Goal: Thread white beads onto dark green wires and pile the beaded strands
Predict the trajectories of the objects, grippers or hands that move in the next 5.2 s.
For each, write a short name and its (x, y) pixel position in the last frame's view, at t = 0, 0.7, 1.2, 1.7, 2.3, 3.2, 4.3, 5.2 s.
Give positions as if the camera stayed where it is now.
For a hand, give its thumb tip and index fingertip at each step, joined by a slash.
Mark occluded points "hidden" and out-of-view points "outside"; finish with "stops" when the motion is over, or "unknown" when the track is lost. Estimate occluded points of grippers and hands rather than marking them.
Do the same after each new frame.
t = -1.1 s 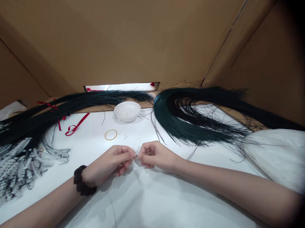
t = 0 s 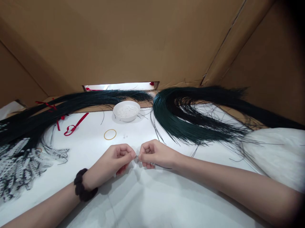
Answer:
small white bead: (124, 137) (124, 137) (124, 137) (124, 137) (124, 137) (134, 151) stops
left hand: (137, 152)/(134, 160) (137, 152)/(135, 161) (137, 155)/(137, 161) (132, 159)/(133, 163) (125, 148)/(125, 150) (134, 149)/(133, 150) (137, 151)/(139, 151) (136, 152)/(139, 151)

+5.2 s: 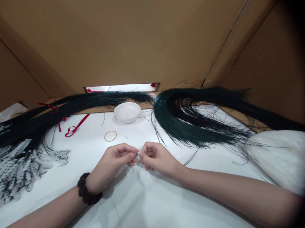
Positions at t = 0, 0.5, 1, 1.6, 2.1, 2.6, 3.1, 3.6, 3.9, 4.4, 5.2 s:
dark green wire strand with white beads: (139, 154) (139, 155) (139, 156) (138, 156) (136, 160) (137, 156) (137, 155) (139, 153) stops
small white bead: (126, 136) (126, 136) (126, 136) (126, 136) (126, 136) (126, 136) (126, 136) (136, 153) stops
left hand: (137, 154)/(139, 153) (137, 154)/(139, 154) (138, 155)/(140, 155) (134, 156)/(139, 155) (130, 159)/(135, 157) (120, 138)/(122, 135) (123, 137)/(124, 141) (138, 152)/(136, 155) (137, 153)/(139, 152) (137, 152)/(141, 152) (139, 151)/(140, 152)

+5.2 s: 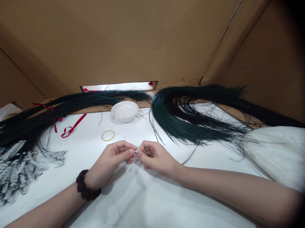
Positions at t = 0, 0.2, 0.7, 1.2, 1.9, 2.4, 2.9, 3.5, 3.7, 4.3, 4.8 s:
left hand: (136, 150)/(138, 151) (137, 149)/(138, 152) (136, 151)/(138, 152) (136, 152)/(137, 153) (136, 152)/(138, 153) (134, 152)/(137, 153) (134, 152)/(137, 154) (135, 151)/(135, 151) (133, 153)/(134, 153) (134, 154)/(136, 154) (132, 156)/(134, 154)

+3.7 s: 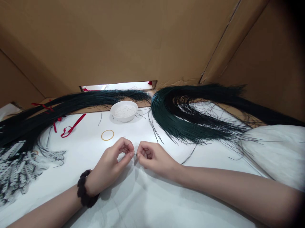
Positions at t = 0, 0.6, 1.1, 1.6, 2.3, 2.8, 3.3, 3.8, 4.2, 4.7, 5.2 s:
small white bead: (124, 136) (124, 136) (124, 136) (124, 136) (124, 136) (124, 136) (124, 136) (129, 142) (134, 149) stops
left hand: (132, 152)/(133, 152) (133, 153)/(135, 153) (131, 155)/(133, 153) (129, 160)/(134, 161) (128, 157)/(135, 154) (129, 156)/(134, 153) (122, 139)/(124, 136) (129, 142)/(131, 144) (135, 149)/(137, 149) stops

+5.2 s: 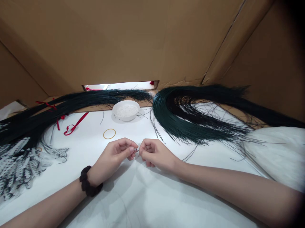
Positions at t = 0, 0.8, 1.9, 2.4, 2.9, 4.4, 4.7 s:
dark green wire strand with white beads: (138, 150) (139, 151) (138, 152) (134, 153) (136, 152) (147, 153) (147, 150)
left hand: (136, 147)/(138, 149) (137, 148)/(139, 150) (135, 151)/(139, 151) (134, 153)/(136, 151) (124, 147)/(127, 148) (138, 151)/(141, 154) (140, 154)/(139, 154)
right hand: (142, 155)/(141, 156) (142, 155)/(142, 155) (138, 154)/(140, 156) (136, 157)/(137, 157) (136, 147)/(138, 152) (155, 153)/(155, 155) (155, 151)/(156, 154)

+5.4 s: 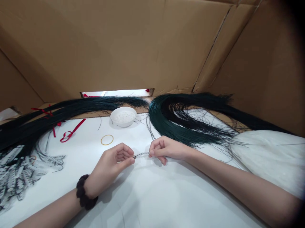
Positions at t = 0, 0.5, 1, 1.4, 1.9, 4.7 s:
left hand: (134, 159)/(133, 157) (131, 159)/(133, 159) (128, 159)/(132, 155) (128, 156)/(132, 154) (126, 156)/(130, 158) unknown
right hand: (150, 155)/(152, 158) (150, 156)/(150, 159) (147, 155)/(147, 159) (148, 156)/(146, 157) (148, 155)/(145, 157) (179, 121)/(177, 120)

